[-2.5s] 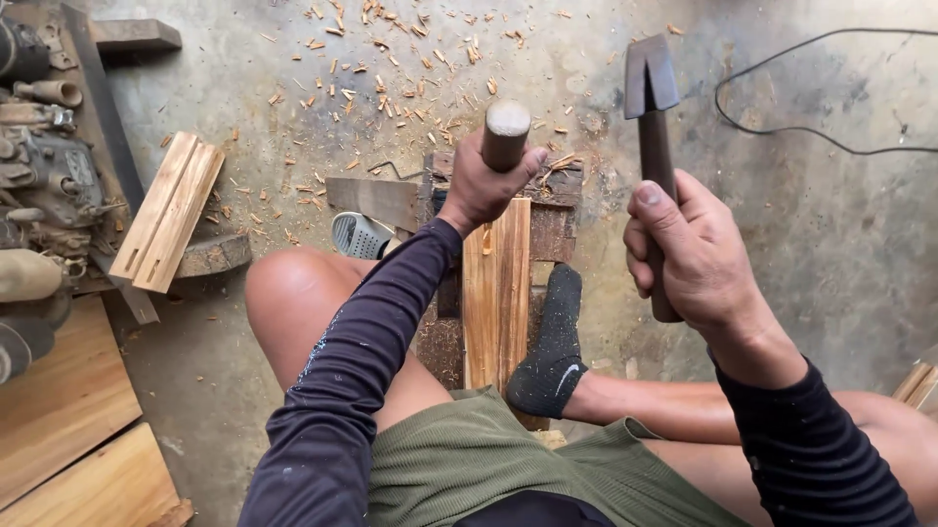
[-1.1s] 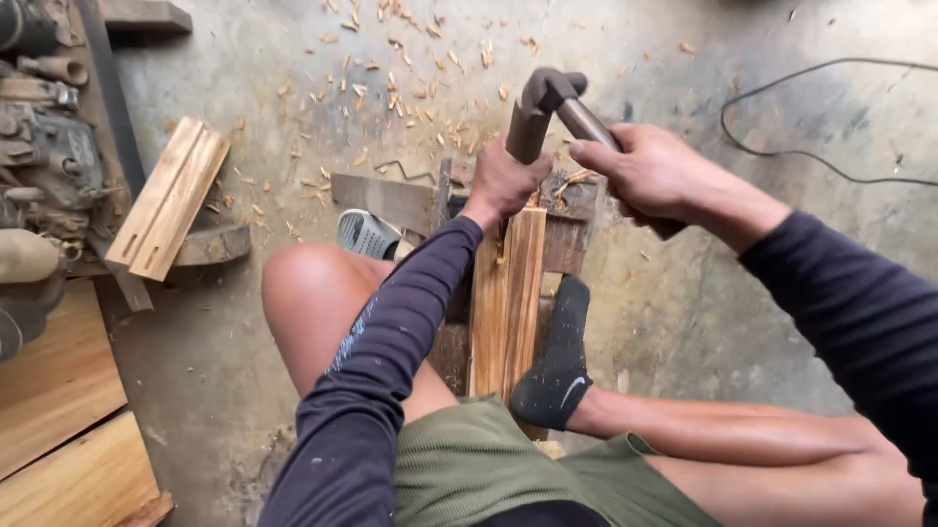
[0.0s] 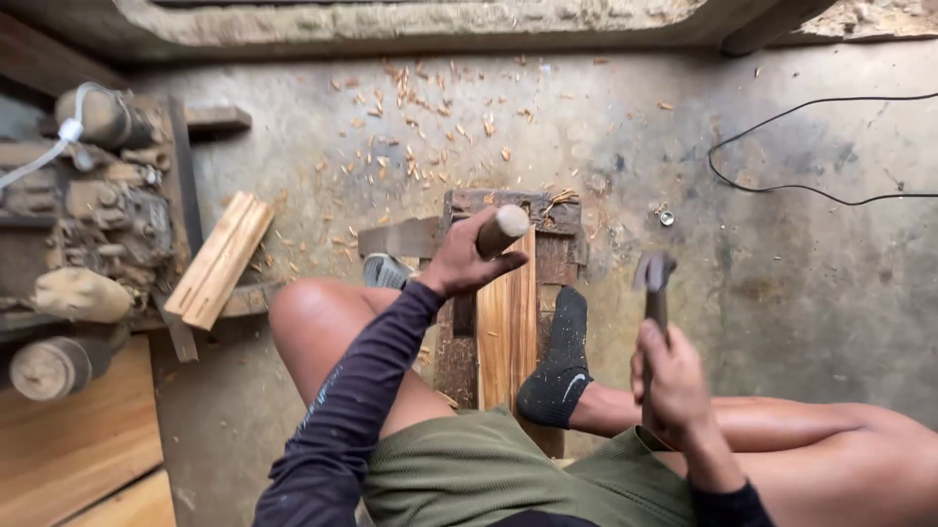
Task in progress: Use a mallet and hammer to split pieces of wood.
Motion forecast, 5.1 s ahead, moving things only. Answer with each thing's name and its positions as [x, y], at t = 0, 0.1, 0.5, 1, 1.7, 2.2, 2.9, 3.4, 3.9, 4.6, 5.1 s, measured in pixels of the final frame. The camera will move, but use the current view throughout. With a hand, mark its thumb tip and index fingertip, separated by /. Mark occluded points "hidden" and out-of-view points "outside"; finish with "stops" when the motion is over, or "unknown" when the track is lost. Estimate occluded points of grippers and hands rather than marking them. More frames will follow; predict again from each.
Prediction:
claw hammer: [655, 315] [651, 337] [631, 350] [551, 447] [536, 432] [534, 375] [610, 360] [619, 353] [618, 343] [609, 310] [628, 292]
chisel with brown wooden handle: [494, 239] [484, 223] [486, 258] [514, 334] [515, 322] [513, 315] [495, 175] [506, 168] [515, 193] [524, 208] [524, 206]
left hand: [525, 264]/[514, 224] [523, 247]/[515, 209] [514, 259]/[498, 232] [521, 337]/[532, 330] [517, 324]/[530, 317] [518, 321]/[526, 316] [526, 161]/[509, 148] [534, 183]/[520, 161] [554, 198]/[537, 195] [557, 220]/[546, 214] [553, 223]/[542, 215]
right hand: [647, 328]/[643, 348] [642, 350]/[640, 372] [619, 369]/[618, 385] [569, 439]/[569, 413] [540, 414]/[558, 404] [548, 387]/[558, 375] [589, 379]/[611, 380] [597, 367]/[611, 361] [595, 352]/[608, 345] [582, 317]/[588, 314] [597, 303]/[599, 301]

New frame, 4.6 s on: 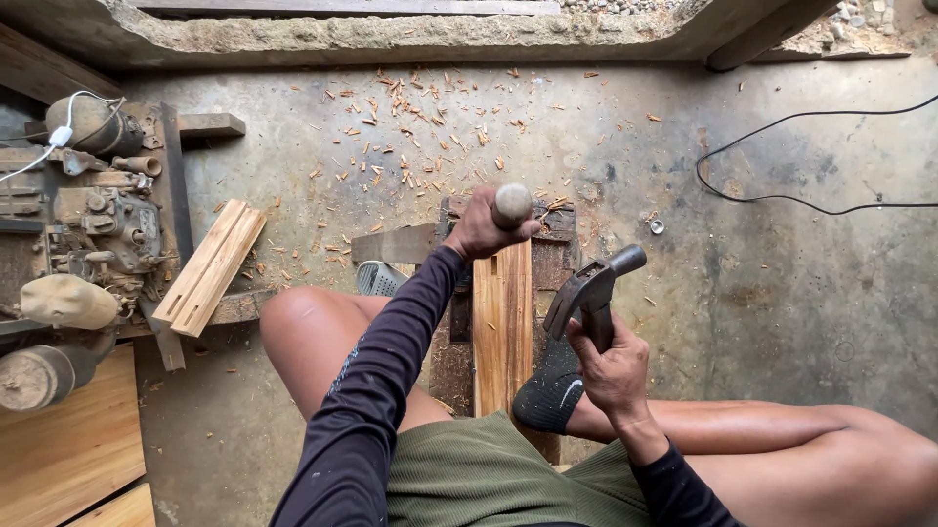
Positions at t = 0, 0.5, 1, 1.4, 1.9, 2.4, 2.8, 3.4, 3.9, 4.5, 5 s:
claw hammer: [596, 318] [614, 300] [614, 289] [549, 262] [629, 349] [615, 358] [602, 358] [520, 235] [579, 280] [602, 360] [589, 357]
chisel with brown wooden handle: [504, 217] [504, 215] [505, 227] [501, 236] [509, 179] [464, 199] [470, 221] [483, 239] [477, 231] [473, 211] [469, 227]
left hand: [538, 228]/[526, 222] [535, 231]/[523, 224] [533, 238]/[524, 230] [534, 252]/[527, 241] [546, 172]/[530, 166] [498, 191]/[486, 190] [506, 210]/[494, 212] [521, 221]/[504, 218] [516, 234]/[505, 228] [498, 212]/[478, 175] [512, 226]/[481, 212]
right hand: [570, 326]/[576, 322] [584, 313]/[586, 311] [566, 296]/[579, 297] [540, 282]/[571, 283] [608, 355]/[607, 375] [604, 361]/[599, 381] [588, 362]/[587, 382] [512, 259]/[546, 256] [565, 304]/[578, 302] [591, 368]/[582, 380] [578, 370]/[570, 379]

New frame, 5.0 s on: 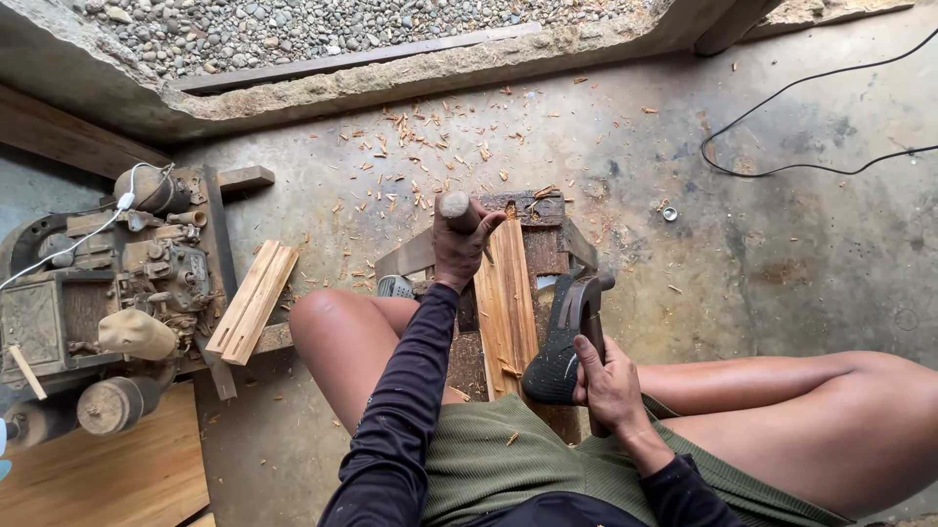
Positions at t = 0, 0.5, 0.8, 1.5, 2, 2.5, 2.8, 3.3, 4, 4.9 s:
claw hammer: [591, 328] [590, 300] [618, 299] [562, 266] [599, 327] [624, 328] [637, 323] [625, 327] [601, 325] [593, 327]
chisel with brown wooden handle: [465, 222] [482, 236] [487, 248] [479, 243] [502, 239] [516, 220] [525, 167] [560, 217] [546, 243] [546, 243]
chisel with black handle: [435, 254] [435, 254] [435, 254] [435, 254] [435, 254] [435, 254] [435, 254] [435, 254] [458, 215] [505, 188]
left hand: [503, 216]/[474, 207] [513, 238]/[494, 218] [516, 250]/[502, 230] [516, 235]/[508, 216] [528, 220]/[519, 217] [508, 207]/[499, 214] [482, 146]/[467, 154] [569, 205]/[553, 203] [457, 199]/[437, 202] [540, 192]/[514, 177]
right hand: [579, 339]/[577, 353] [576, 326]/[573, 328] [555, 311]/[573, 281] [544, 297]/[562, 306] [589, 336]/[587, 354] [610, 332]/[604, 359] [621, 332]/[612, 349] [610, 331]/[604, 348] [591, 339]/[587, 358] [580, 340]/[579, 356]

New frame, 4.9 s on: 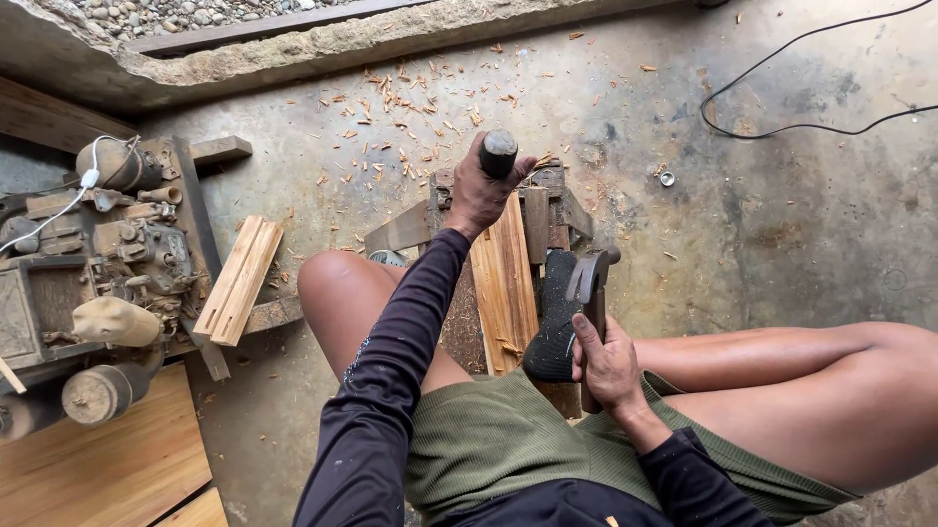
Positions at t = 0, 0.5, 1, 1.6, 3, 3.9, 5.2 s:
claw hammer: [592, 305] [593, 288] [520, 183] [531, 175] [602, 198] [617, 262] [584, 176]
chisel with black handle: [494, 165] [502, 173] [482, 177] [483, 180] [498, 194] [483, 196] [491, 170]
left hand: [534, 162]/[506, 146] [538, 171]/[515, 158] [518, 172]/[503, 147] [519, 178]/[506, 157] [529, 190]/[513, 172] [512, 196]/[494, 173] [524, 169]/[503, 153]
right hand: [579, 318]/[578, 334] [579, 300]/[577, 316] [525, 198]/[535, 189] [525, 204]/[534, 201] [576, 232]/[567, 220] [547, 248]/[568, 250] [557, 210]/[559, 180]

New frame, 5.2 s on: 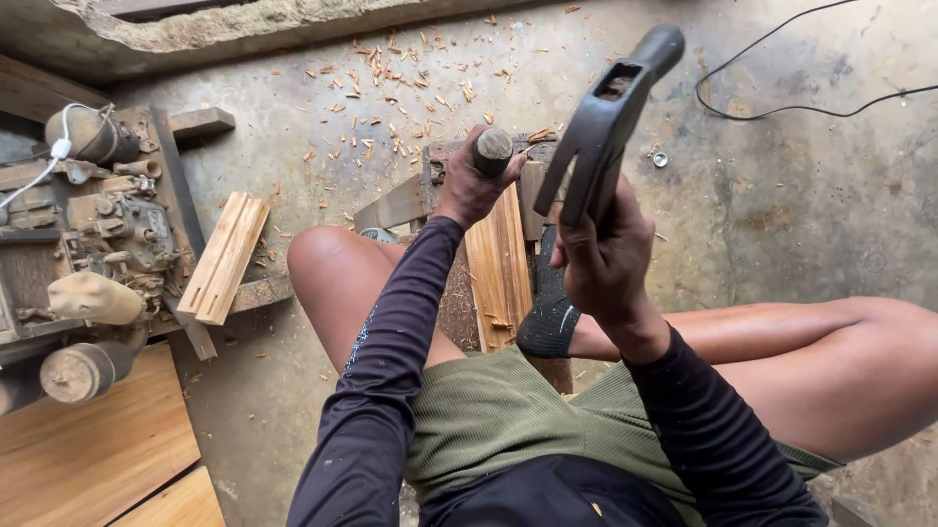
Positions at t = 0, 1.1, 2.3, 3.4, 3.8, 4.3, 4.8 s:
claw hammer: [598, 168] [527, 177] [603, 156] [795, 262] [567, 220] [609, 278] [582, 272]
chisel with black handle: [490, 158] [482, 169] [492, 160] [488, 183] [455, 147] [445, 152] [471, 168]
left hand: [524, 158]/[502, 141] [508, 168]/[497, 137] [523, 158]/[506, 142] [520, 180]/[505, 167] [481, 132]/[466, 126] [481, 141]/[459, 126] [504, 163]/[489, 153]
right hand: [569, 203]/[569, 171] [519, 206]/[547, 210] [571, 198]/[561, 182] [664, 282]/[651, 244] [548, 252]/[559, 254] [595, 295]/[593, 312] [571, 292]/[573, 310]

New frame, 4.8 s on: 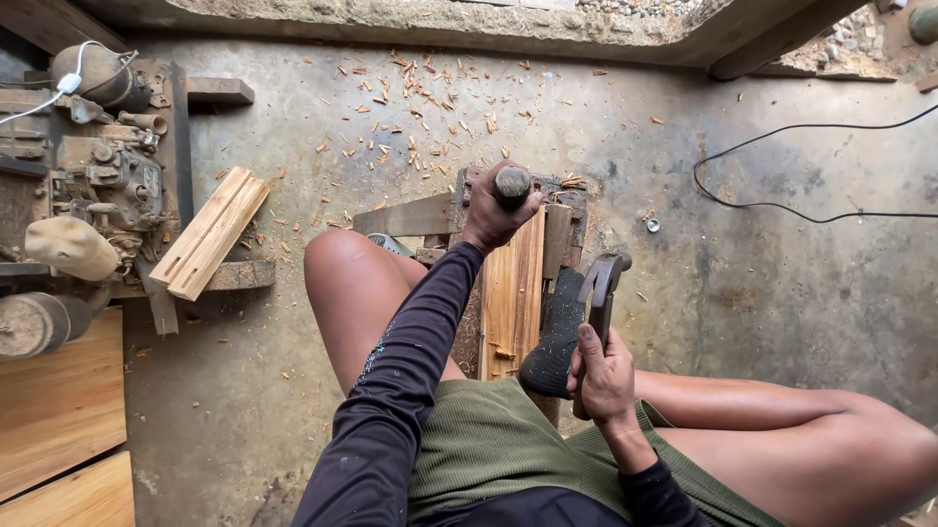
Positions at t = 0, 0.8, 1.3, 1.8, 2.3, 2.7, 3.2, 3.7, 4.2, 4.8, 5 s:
claw hammer: [599, 312] [540, 229] [578, 208] [603, 233] [607, 246] [578, 255] [564, 241] [598, 251] [604, 255] [558, 225] [541, 214]
chisel with black handle: [509, 193] [496, 214] [528, 205] [484, 176] [507, 208] [513, 214] [517, 226] [501, 188] [496, 187] [489, 192] [491, 218]
left hand: [541, 195]/[529, 183] [524, 205]/[520, 195] [552, 213]/[540, 196] [507, 164]/[497, 156] [538, 208]/[526, 196] [541, 216]/[532, 199] [552, 229]/[545, 193] [531, 189]/[520, 178] [526, 187]/[515, 182] [518, 187]/[514, 173] [534, 185]/[526, 177]
right hand: [587, 329]/[583, 346] [539, 256]/[571, 250] [570, 240]/[602, 242] [589, 256]/[594, 270] [589, 274]/[590, 281] [567, 283]/[592, 275] [563, 271]/[593, 263] [583, 279]/[595, 274] [584, 283]/[588, 292] [549, 256]/[575, 245] [541, 245]/[579, 233]

